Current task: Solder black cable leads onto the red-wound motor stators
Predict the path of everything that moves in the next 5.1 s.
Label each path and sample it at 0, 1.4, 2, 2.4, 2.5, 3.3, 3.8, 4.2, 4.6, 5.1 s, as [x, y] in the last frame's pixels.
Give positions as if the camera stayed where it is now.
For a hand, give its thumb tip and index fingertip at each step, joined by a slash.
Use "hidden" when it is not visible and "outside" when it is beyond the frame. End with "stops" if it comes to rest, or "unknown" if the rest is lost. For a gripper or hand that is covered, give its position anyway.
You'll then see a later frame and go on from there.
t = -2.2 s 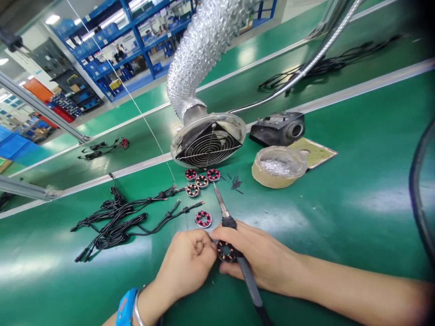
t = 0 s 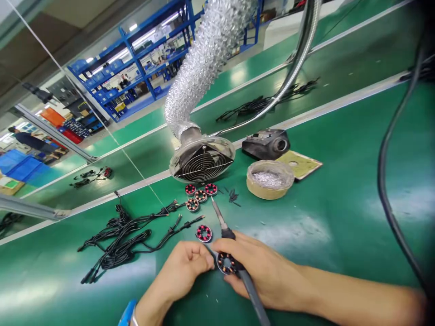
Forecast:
soldering iron: [238, 263] [236, 251] [251, 265] [251, 268] [252, 265] [249, 259] [250, 258] [239, 270] [244, 269] [244, 259]
copper-red wound motor stator: [227, 264] [229, 256] [236, 261] [225, 262] [225, 261] [221, 254] [222, 252] [220, 253] [224, 249] [224, 250]
bundled black cable: [122, 252] [50, 258] outside [141, 319] [145, 314] [143, 317] [144, 314] [144, 315] [145, 313] [147, 311]
left hand: [217, 260]/[208, 270] outside/[20, 261] [206, 268]/[205, 267] [218, 272]/[225, 280] [218, 269]/[223, 288] [215, 259]/[220, 274] [216, 256]/[222, 274] [225, 275]/[225, 281] [224, 272]/[229, 280] [219, 266]/[221, 276]
right hand: [235, 271]/[212, 255] [239, 263]/[212, 245] [231, 259]/[220, 246] [234, 270]/[223, 267] [234, 273]/[222, 265] [231, 266]/[224, 256] [230, 264]/[223, 251] [227, 281]/[212, 281] [237, 273]/[214, 260] [235, 263]/[217, 256]

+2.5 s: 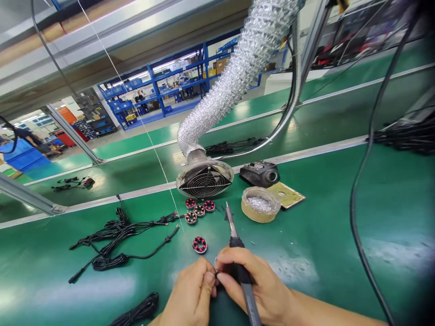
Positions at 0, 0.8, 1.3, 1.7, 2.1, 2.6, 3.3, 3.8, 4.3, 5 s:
soldering iron: [243, 267] [241, 264] [241, 264] [231, 271] [236, 272] [237, 263] [239, 258] [270, 262] [238, 271] [236, 272]
copper-red wound motor stator: [220, 263] [217, 258] [218, 258] [217, 257] [220, 254] [220, 255] [220, 256] [219, 256] hidden hidden
bundled black cable: [137, 312] [135, 313] [136, 312] [135, 315] [137, 312] [139, 309] [144, 303] [144, 305] [142, 303] [143, 300]
left hand: [213, 272]/[215, 292] [211, 263]/[214, 280] [212, 261]/[215, 281] [217, 282]/[217, 287] [217, 279]/[220, 288] [213, 272]/[214, 283] [211, 261]/[206, 275] [207, 259]/[203, 274] [208, 256]/[202, 271] [206, 252]/[199, 267]
right hand: [227, 274]/[219, 263] [224, 270]/[220, 258] [224, 269]/[219, 255] [220, 282]/[209, 276] [229, 277]/[212, 260] [228, 268]/[215, 257] [226, 254]/[216, 246] [245, 261]/[234, 252] [218, 257]/[208, 257] [221, 264]/[209, 258]

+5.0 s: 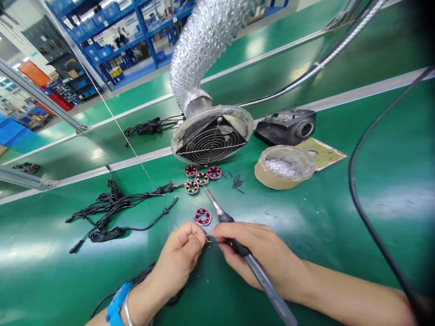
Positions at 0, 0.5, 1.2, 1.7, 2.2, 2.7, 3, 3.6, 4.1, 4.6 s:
soldering iron: [247, 255] [257, 254] [254, 241] [323, 250] [315, 240] [311, 261] [318, 264] [301, 253] [265, 255] [254, 251]
copper-red wound motor stator: hidden [239, 235] [232, 236] [230, 237] [230, 237] [230, 237] [230, 237] [230, 237] [228, 239] [222, 239]
left hand: [208, 230]/[200, 244] [215, 228]/[204, 240] [216, 227]/[204, 239] [216, 227]/[205, 241] [215, 227]/[205, 242] [214, 227]/[207, 243] [214, 227]/[207, 243] [215, 226]/[207, 244] [213, 237]/[213, 249] [214, 236]/[211, 251]
right hand: [228, 243]/[213, 240] [234, 239]/[220, 227] [230, 229]/[217, 216] [261, 235]/[241, 218] [266, 232]/[254, 237] [270, 250]/[248, 249] [272, 251]/[251, 247] [252, 234]/[236, 220] [233, 232]/[219, 233] [229, 235]/[213, 235]

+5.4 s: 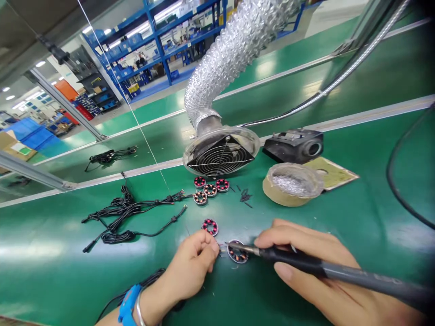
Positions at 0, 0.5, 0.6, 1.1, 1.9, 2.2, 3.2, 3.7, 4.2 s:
soldering iron: [323, 269] [320, 269] [321, 269] [264, 274] [314, 269] [318, 272] [322, 271] [289, 263] [271, 268]
left hand: [220, 241]/[214, 256] [220, 240]/[214, 255] [220, 240]/[214, 255] [222, 251]/[220, 265] [217, 241]/[215, 257] [218, 242]/[217, 258] [220, 242]/[217, 259] [219, 236]/[215, 258] [223, 247]/[223, 262]
right hand: [276, 256]/[261, 253] [275, 257]/[262, 260] [274, 256]/[261, 255] [233, 250]/[218, 250] [272, 258]/[254, 251] [275, 255]/[262, 263] [279, 256]/[265, 256] [248, 240]/[235, 236] [238, 246]/[228, 248]

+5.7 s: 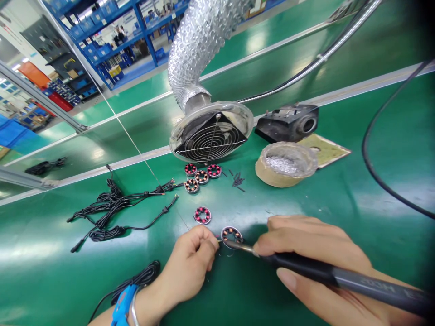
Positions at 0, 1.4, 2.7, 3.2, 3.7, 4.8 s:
soldering iron: [326, 274] [263, 273] [260, 271] [262, 251] [286, 255] [343, 278]
bundled black cable: [141, 278] [141, 279] [142, 280] [144, 278] [145, 277] [152, 275]
left hand: [215, 237]/[213, 251] [217, 237]/[214, 258] [222, 236]/[217, 257] [216, 232]/[210, 249] [215, 229]/[212, 243] [218, 229]/[212, 245]
right hand: [285, 258]/[265, 256] [232, 248]/[216, 250] [238, 249]/[219, 248] [233, 236]/[217, 230] [245, 233]/[226, 220] [286, 258]/[266, 255]

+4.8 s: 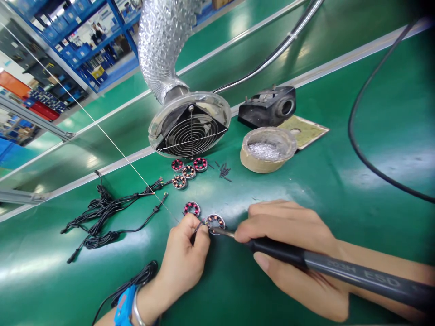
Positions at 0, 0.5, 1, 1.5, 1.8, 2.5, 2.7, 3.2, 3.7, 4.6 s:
soldering iron: [309, 260] [315, 262] [295, 249] [258, 235] [281, 215] [235, 239] [237, 236] [231, 242] [231, 244] [230, 231]
copper-red wound motor stator: [215, 225] [215, 225] [215, 225] [214, 222] [213, 224] [215, 229] [216, 231] [217, 235] [223, 249] [237, 281]
red-wound motor stator: [192, 210] [192, 210] [192, 210] [192, 210] [192, 210] [192, 210] [192, 210] [192, 210] [192, 210] [210, 228]
bundled black cable: [141, 278] [141, 277] [139, 277] [138, 275] [137, 277] [135, 278] [131, 281] [132, 281] [129, 285] [124, 289]
left hand: [204, 224]/[200, 240] [203, 223]/[200, 239] [201, 221]/[199, 237] [200, 222]/[198, 237] [199, 225]/[201, 234] [204, 234]/[202, 241] [196, 231]/[196, 242] [199, 234]/[200, 249] [210, 263]/[215, 257] [191, 227]/[197, 238]
right hand: [261, 246]/[240, 246] [264, 248]/[242, 246] [245, 229]/[227, 219] [226, 212]/[213, 214] [267, 188]/[260, 193] [214, 227]/[204, 230] [217, 227]/[205, 226] [217, 234]/[202, 233] [217, 236]/[207, 244] [214, 233]/[205, 217]

